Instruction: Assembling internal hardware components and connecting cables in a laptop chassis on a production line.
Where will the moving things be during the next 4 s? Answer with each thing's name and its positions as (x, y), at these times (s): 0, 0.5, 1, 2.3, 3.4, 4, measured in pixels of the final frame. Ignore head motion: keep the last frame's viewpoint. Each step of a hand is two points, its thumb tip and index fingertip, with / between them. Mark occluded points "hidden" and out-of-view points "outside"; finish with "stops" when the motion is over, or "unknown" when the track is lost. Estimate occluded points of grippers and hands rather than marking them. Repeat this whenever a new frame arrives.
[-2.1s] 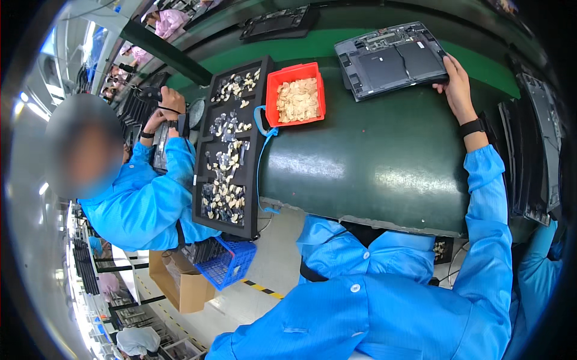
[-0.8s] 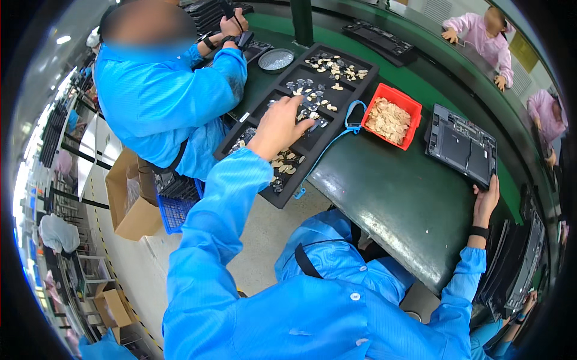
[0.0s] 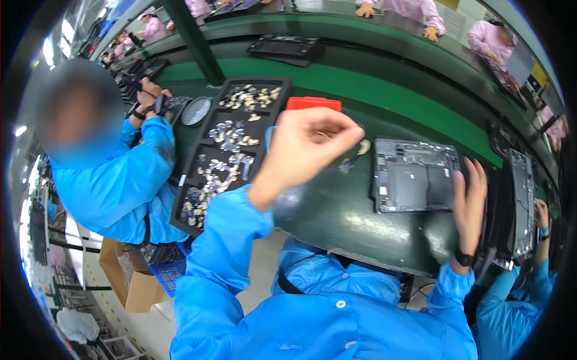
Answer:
small black flex cable with circuit board: (355, 151) (394, 153) (397, 159) (391, 173) (388, 161) (453, 202)
left hand: (352, 131)/(352, 127) (389, 147)/(387, 143) (394, 164)/(395, 153) (386, 174)/(391, 163) (390, 169)/(387, 165) (434, 179)/(439, 161)
right hand: (456, 180)/(465, 165) (407, 158)/(398, 150) (403, 166)/(397, 154) (390, 179)/(383, 172) (394, 178)/(391, 158) (452, 202)/(452, 193)

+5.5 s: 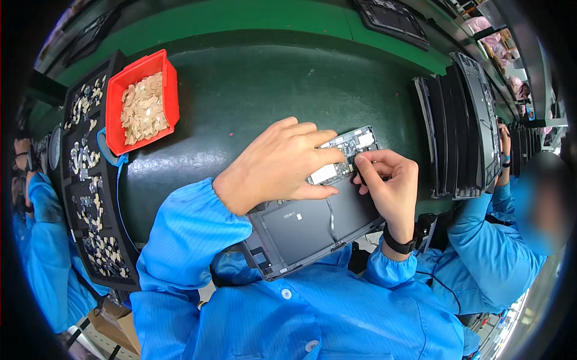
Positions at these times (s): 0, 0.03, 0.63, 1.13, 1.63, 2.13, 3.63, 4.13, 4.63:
open gray laptop chassis on foam pad: hidden hidden (309, 203) (308, 206) (320, 205) (324, 201) (304, 196) (304, 56) (100, 37)
small black flex cable with circuit board: (356, 164) (356, 164) (354, 165) (353, 166) (383, 174) (376, 174) hidden hidden hidden
right hand: (359, 158)/(357, 161) (359, 158)/(357, 160) (357, 158)/(355, 162) (357, 158)/(355, 159) (394, 156)/(391, 150) (397, 155)/(396, 148) (386, 175)/(383, 175) (419, 79)/(408, 71) outside/(336, 1)

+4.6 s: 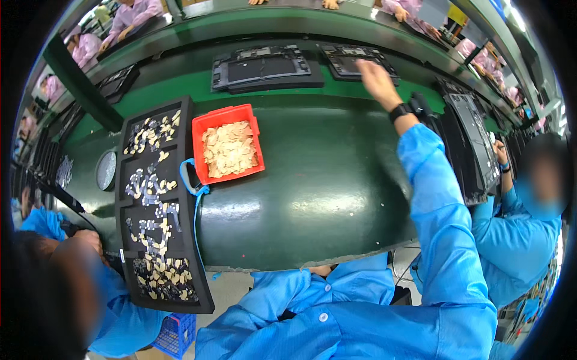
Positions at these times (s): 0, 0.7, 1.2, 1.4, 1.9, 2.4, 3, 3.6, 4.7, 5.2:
open gray laptop chassis on foam pad: (356, 62) (368, 62) (373, 52) (351, 59) (366, 58) (354, 134) (350, 135) (354, 140) stops
small black flex cable with circuit board: hidden hidden hidden hidden hidden hidden (158, 173) (301, 92) (364, 137) (361, 133)
left hand: (334, 248)/(336, 243) (304, 278)/(297, 283) (342, 265)/(349, 268) (374, 262)/(378, 255) (385, 280)/(385, 269) (211, 210)/(204, 205) (163, 175)/(154, 168) (291, 114)/(289, 109) (358, 144)/(356, 145) (350, 137)/(344, 138)
right hand: (357, 60)/(357, 64) (399, 70)/(401, 72) (405, 68)/(400, 64) (380, 65)/(380, 68) (418, 82)/(410, 74) (399, 138)/(397, 126) (396, 138)/(395, 126) (359, 135)/(344, 122) (369, 140)/(361, 136) (370, 135)/(361, 131)

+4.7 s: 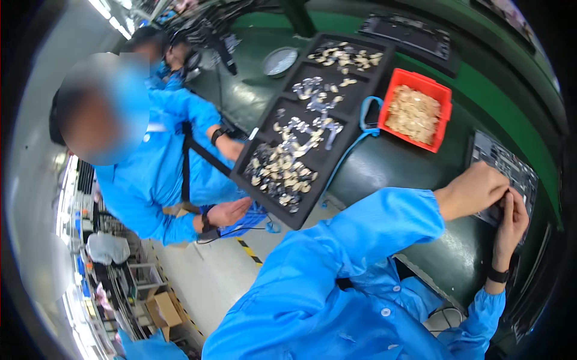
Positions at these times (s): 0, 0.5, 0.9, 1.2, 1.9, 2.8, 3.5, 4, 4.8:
open gray laptop chassis on foam pad: (503, 183) (503, 183) (503, 183) (503, 183) (503, 183) (503, 183) (495, 183) (461, 246) (451, 262)
small black flex cable with circuit board: (508, 191) (508, 185) (497, 181) hidden hidden (496, 180) (523, 187) (498, 249) (486, 264)
left hand: (503, 191)/(500, 191) (500, 180)/(496, 177) (436, 104)/(438, 83) (498, 199)/(502, 192) (490, 200)/(486, 195) (499, 183)/(492, 179) (515, 182)/(519, 163) (479, 240)/(499, 232) (470, 262)/(487, 248)
right hand: (508, 197)/(505, 188) (512, 193)/(508, 184) (494, 191)/(500, 165) (491, 195)/(486, 191) (487, 199)/(482, 197) (494, 196)/(500, 173) (534, 188)/(531, 182) (502, 251)/(503, 244) (491, 261)/(490, 260)

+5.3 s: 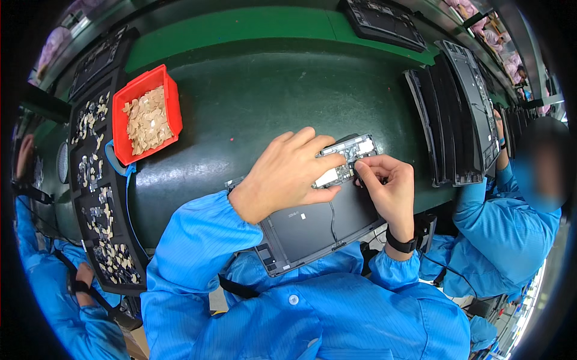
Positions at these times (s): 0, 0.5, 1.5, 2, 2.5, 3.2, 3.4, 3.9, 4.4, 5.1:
open gray laptop chassis on foam pad: (311, 205) (311, 205) (315, 204) (315, 201) (316, 201) (303, 190) (312, 201) (268, 18) (187, 6) (187, 6)
open gray laptop chassis on foam pad: (472, 104) (472, 104) (472, 104) (472, 104) (472, 104) (472, 104) (472, 104) (472, 104) (469, 101) (362, 140)
small black flex cable with circuit board: (357, 170) (356, 171) (383, 169) (375, 178) (378, 181) hidden hidden hidden hidden hidden
left hand: (332, 188)/(338, 163) (333, 187)/(339, 166) (369, 185)/(372, 176) (367, 191)/(370, 182) (372, 189)/(375, 182) (367, 234)/(367, 173) (358, 226)/(368, 191) (355, 256)/(367, 206) (315, 244)/(319, 214) (188, 248)/(179, 232)
right hand: (359, 164)/(358, 166) (358, 165)/(356, 166) (400, 159)/(403, 148) (399, 162)/(401, 154) (411, 167)/(411, 157) (381, 177)/(385, 165) (380, 184)/(385, 175) (319, 8)/(320, 15) (482, 116)/(492, 121) unknown

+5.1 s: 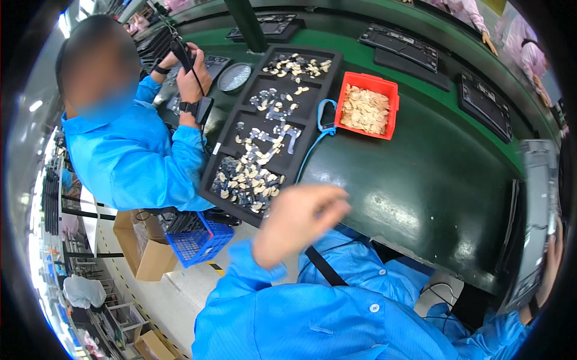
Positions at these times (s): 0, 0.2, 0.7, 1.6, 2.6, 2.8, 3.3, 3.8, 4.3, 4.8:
open gray laptop chassis on foam pad: (466, 211) (439, 207) (442, 174) (442, 174) (442, 174) (442, 174) (442, 174) (429, 245) (434, 246) (434, 246)
small black flex cable with circuit board: hidden (277, 133) (272, 119) (410, 181) (415, 161) (423, 143) (476, 197) (466, 234) (458, 229) (457, 227)
left hand: (344, 209)/(342, 195) (282, 140)/(272, 128) (271, 118)/(270, 113) (404, 172)/(404, 157) (392, 127)/(396, 118) (413, 133)/(406, 126) (449, 190)/(458, 161) (451, 234)/(460, 207) (448, 237)/(456, 227) (446, 231)/(453, 223)

